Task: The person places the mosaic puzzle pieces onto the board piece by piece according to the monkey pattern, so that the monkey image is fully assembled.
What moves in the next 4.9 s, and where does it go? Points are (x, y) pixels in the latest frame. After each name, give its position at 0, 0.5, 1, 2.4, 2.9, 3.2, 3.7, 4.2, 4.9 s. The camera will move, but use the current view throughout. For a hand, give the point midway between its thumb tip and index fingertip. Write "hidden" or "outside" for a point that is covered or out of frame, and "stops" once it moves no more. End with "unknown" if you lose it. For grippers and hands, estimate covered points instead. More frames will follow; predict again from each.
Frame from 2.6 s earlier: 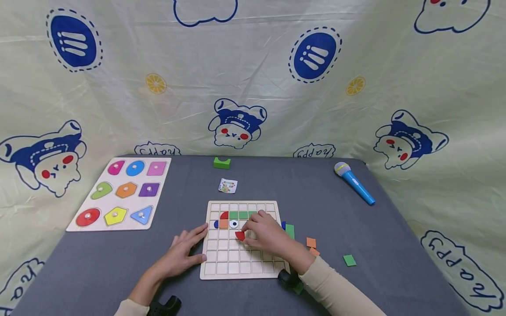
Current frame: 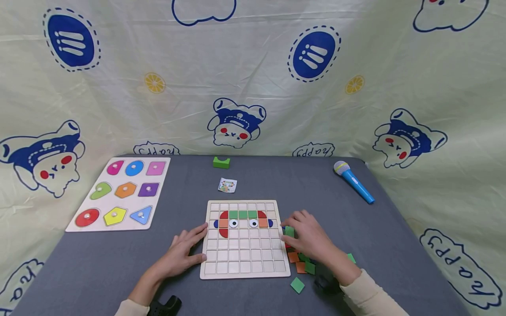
green square tile: (351, 258) (351, 258) (349, 259) (297, 244) (252, 235) (238, 232) (234, 232) stops
right hand: (290, 232) (338, 253) (352, 259) (304, 244) (261, 234) (248, 230) (243, 230) stops

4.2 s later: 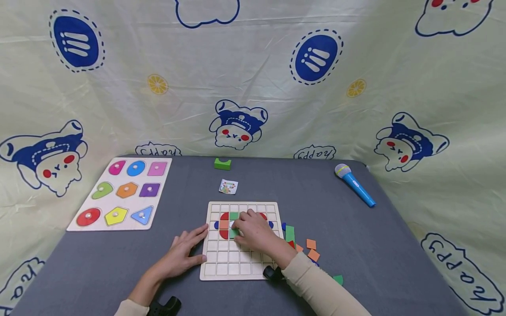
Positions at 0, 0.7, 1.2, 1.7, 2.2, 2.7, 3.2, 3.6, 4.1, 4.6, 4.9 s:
green square tile: (297, 288) (297, 288) (297, 288) (297, 288) (297, 288) (297, 288) (297, 289) (295, 282) (265, 246) (255, 234) (255, 234)
right hand: (243, 232) (244, 232) (265, 229) (311, 249) (334, 275) (315, 282) (304, 286) (302, 280) (276, 246) (266, 233) (266, 233)

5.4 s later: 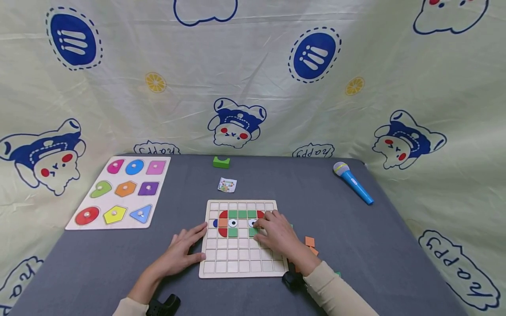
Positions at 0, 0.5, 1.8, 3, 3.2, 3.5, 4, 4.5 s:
red quarter-circle tile: (289, 243) (289, 243) (289, 243) (301, 227) (303, 225) (302, 226) (303, 226) (300, 229)
right hand: (263, 231) (263, 231) (296, 241) (310, 227) (312, 226) (312, 225) (313, 216) (308, 227)

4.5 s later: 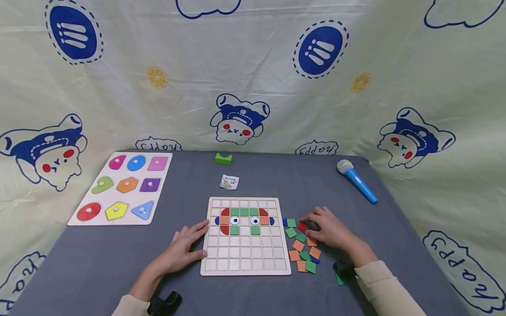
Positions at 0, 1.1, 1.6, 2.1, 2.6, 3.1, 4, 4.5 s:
red quarter-circle tile: (302, 227) (277, 229) (266, 230) stops
right hand: (310, 225) (283, 230) (273, 229) (272, 229) (278, 227) (309, 235) (348, 265) (348, 271)

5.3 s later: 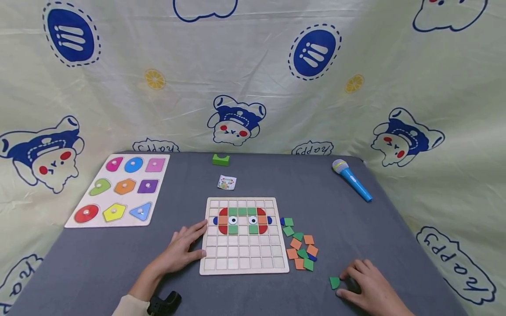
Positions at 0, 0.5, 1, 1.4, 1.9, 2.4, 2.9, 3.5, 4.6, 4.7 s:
green quarter-circle tile: (334, 283) (332, 286) (334, 279) (329, 275) (261, 250) (228, 239) (223, 240) stops
right hand: (343, 286) (333, 287) (339, 282) (337, 276) (272, 249) (240, 237) (234, 237) (234, 238) (300, 232) (308, 234)

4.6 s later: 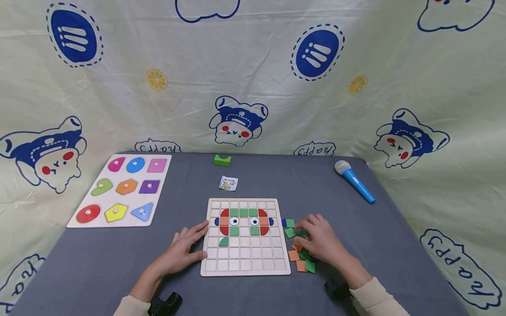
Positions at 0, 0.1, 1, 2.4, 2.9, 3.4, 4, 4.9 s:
orange square tile: (310, 241) (310, 241) (310, 241) (276, 238) (243, 239) (235, 241) stops
right hand: (302, 234) (310, 235) (321, 240) (288, 238) (256, 237) (249, 238) (248, 238) (294, 241)

